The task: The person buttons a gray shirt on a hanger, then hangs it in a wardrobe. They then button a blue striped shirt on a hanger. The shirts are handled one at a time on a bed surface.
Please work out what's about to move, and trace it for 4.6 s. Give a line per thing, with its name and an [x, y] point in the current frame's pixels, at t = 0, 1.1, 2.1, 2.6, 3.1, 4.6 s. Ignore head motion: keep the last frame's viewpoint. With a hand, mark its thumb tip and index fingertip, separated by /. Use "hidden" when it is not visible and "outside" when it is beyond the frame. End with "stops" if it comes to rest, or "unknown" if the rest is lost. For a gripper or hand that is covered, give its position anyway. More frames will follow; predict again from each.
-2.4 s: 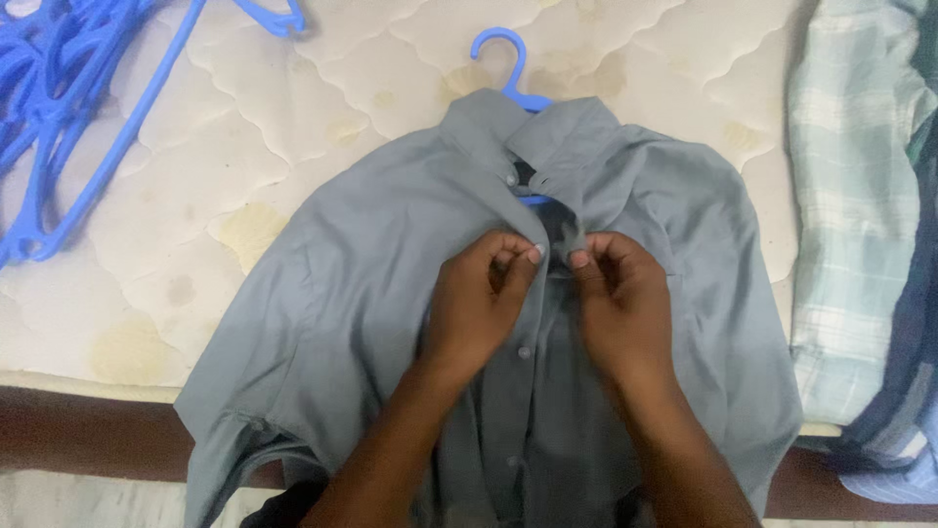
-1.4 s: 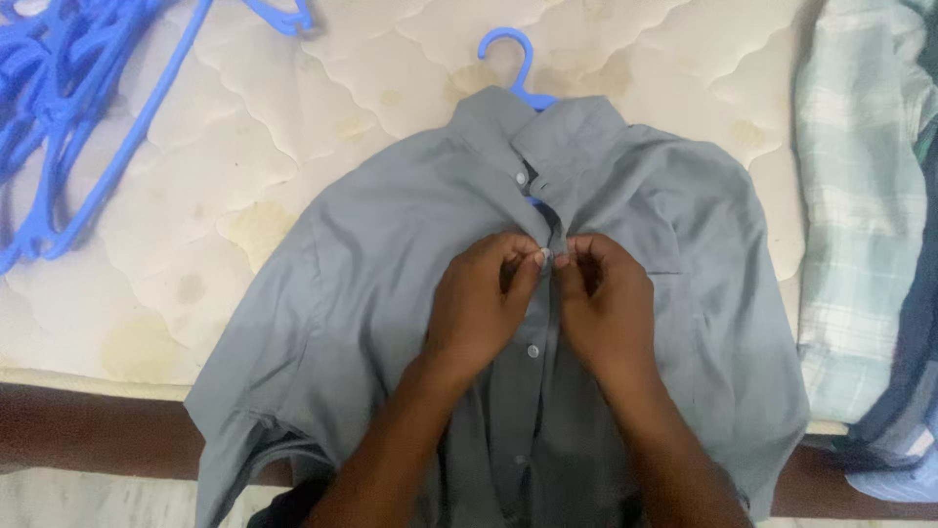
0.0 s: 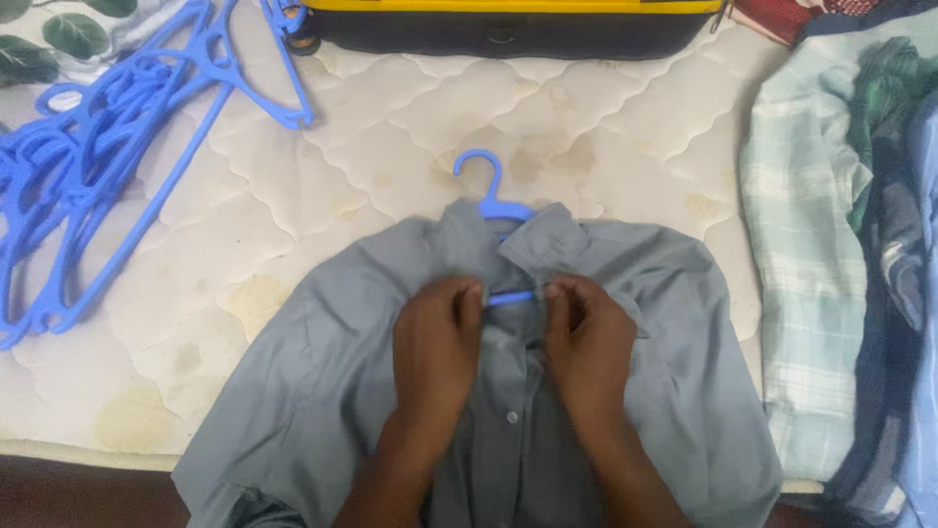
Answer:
gray button-up shirt on a blue hanger: [506, 389] [495, 413] stops
left hand: [477, 287]/[475, 286] [477, 329]/[472, 332] [480, 329]/[487, 341] [499, 338]/[478, 334] [475, 332]/[472, 336] [488, 341]/[491, 347]
right hand: [554, 288]/[553, 282] [496, 337]/[498, 342] [493, 351]/[490, 339] [505, 348]/[486, 346] [505, 343]/[492, 338] [497, 350]/[500, 349]

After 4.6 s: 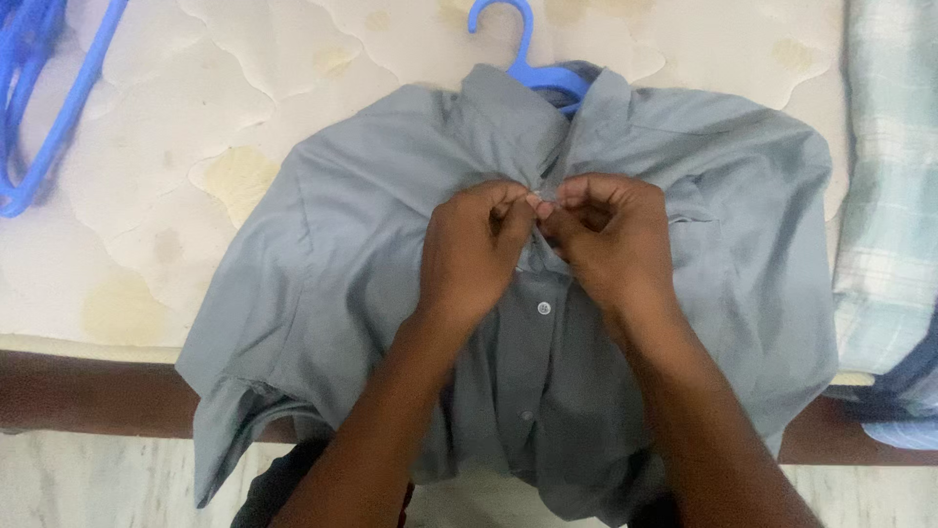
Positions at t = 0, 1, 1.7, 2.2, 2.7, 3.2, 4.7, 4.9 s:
left hand: [533, 198]/[535, 207] [536, 182]/[535, 201] [527, 178]/[525, 194] [539, 184]/[534, 194] [529, 172]/[522, 179] [533, 171]/[527, 195] [547, 174]/[546, 180] [550, 170]/[541, 174]
right hand: [542, 211]/[545, 209] [546, 202]/[539, 195] [553, 193]/[543, 199] [553, 187]/[544, 209] [553, 180]/[555, 184] [562, 181]/[566, 183] stops

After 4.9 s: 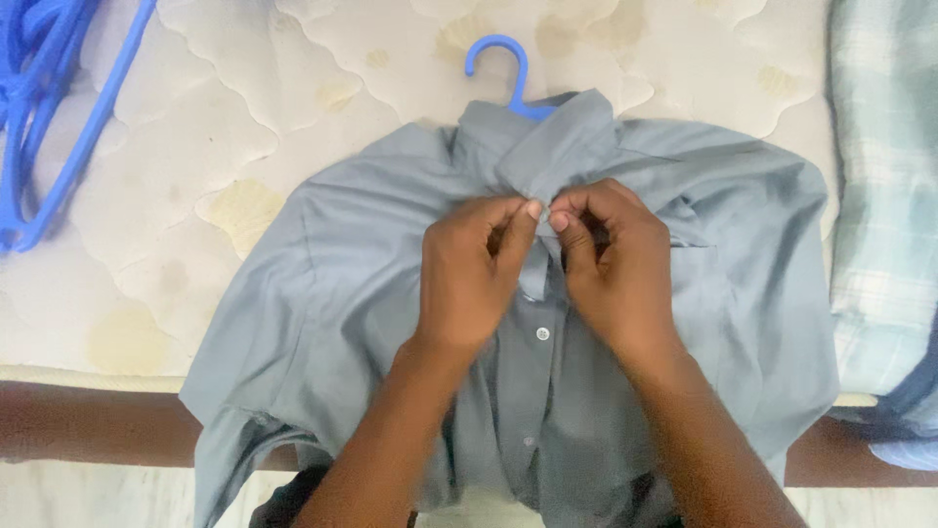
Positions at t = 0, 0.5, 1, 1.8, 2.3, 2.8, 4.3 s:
left hand: [540, 203]/[532, 206] [522, 208]/[523, 222] [529, 199]/[530, 217] [514, 232]/[514, 232] [549, 302]/[509, 285] [552, 303]/[540, 298] [549, 289]/[539, 279]
right hand: [557, 212]/[558, 213] [550, 217]/[554, 223] [543, 218]/[548, 209] [529, 294]/[562, 278] [575, 291]/[575, 259] [578, 298]/[580, 275] [591, 286]/[597, 253]

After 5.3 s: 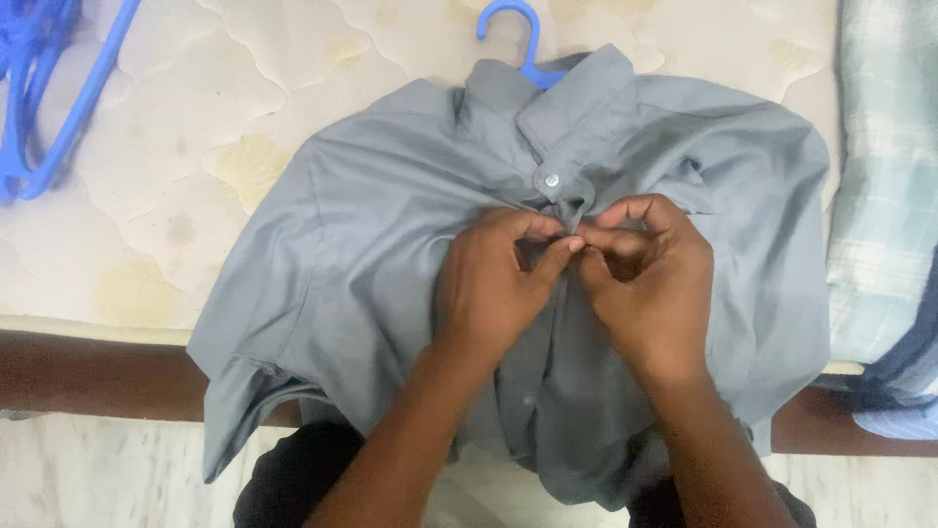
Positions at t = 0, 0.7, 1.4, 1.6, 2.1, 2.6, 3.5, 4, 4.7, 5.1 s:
left hand: [579, 242]/[556, 229] [556, 234]/[553, 228] [566, 240]/[558, 228] [563, 243]/[557, 236] [546, 230]/[539, 231] [548, 295]/[526, 295] [514, 279]/[482, 285] [526, 294]/[511, 286] [535, 297]/[518, 291] [543, 301]/[542, 291]
right hand: [586, 245]/[602, 220] [586, 237]/[613, 221] [593, 237]/[640, 209] [590, 236]/[650, 209] [593, 227]/[636, 200] [568, 267]/[571, 274] [557, 287]/[575, 282] [560, 294]/[574, 291] [575, 286]/[587, 270] [577, 303]/[574, 294]

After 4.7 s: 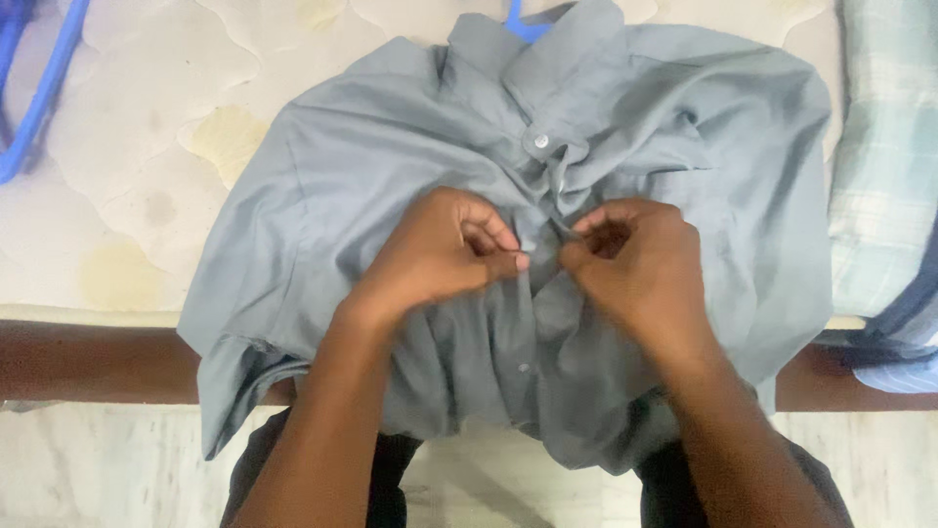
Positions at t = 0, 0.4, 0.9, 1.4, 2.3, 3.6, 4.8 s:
gray button-up shirt on a blue hanger: [533, 239] [533, 240] [533, 239] [535, 235] [539, 239] [527, 250] [543, 127]
left hand: [529, 264]/[512, 258] [537, 267]/[536, 257] [537, 263]/[531, 254] [535, 256]/[531, 244] [548, 251]/[539, 218] [346, 105]/[360, 133] [533, 189]/[517, 179]
right hand: [571, 250]/[583, 233] [573, 268]/[571, 259] [562, 263]/[557, 263] [558, 263]/[555, 259] [556, 246]/[548, 258] [707, 139]/[722, 149] [573, 201]/[571, 197]

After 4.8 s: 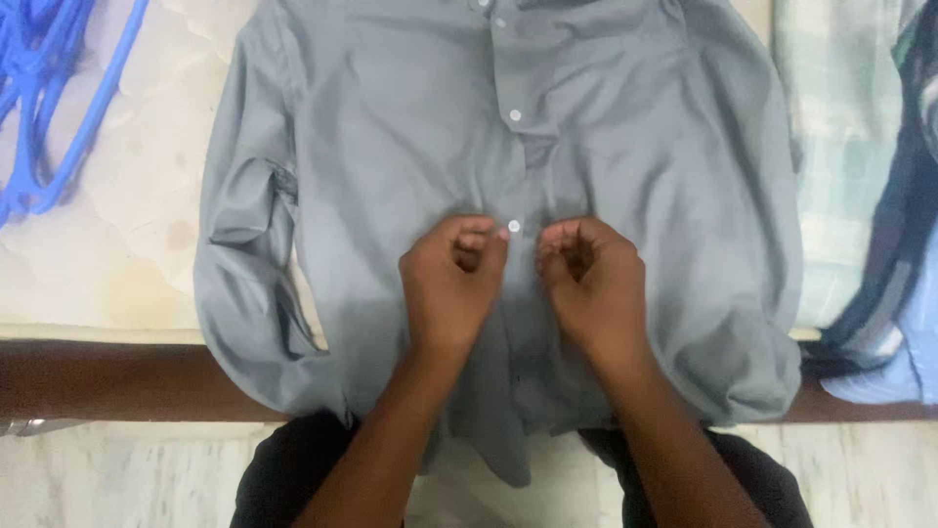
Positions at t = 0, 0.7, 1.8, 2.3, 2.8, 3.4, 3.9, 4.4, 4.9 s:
gray button-up shirt on a blue hanger: [516, 183] [510, 201] stops
left hand: [510, 235]/[497, 226] [484, 245]/[473, 242] [496, 258]/[487, 253] [492, 245]/[492, 247] [510, 244]/[510, 248] [510, 243]/[516, 246] [510, 240]/[516, 240] stops
right hand: [546, 245]/[545, 241] [535, 252]/[539, 238] [516, 248]/[531, 238] [500, 272]/[520, 240] [546, 258]/[537, 238] [534, 252]/[534, 243] [527, 260]/[519, 246] [527, 264]/[517, 247] [526, 242]/[526, 244]

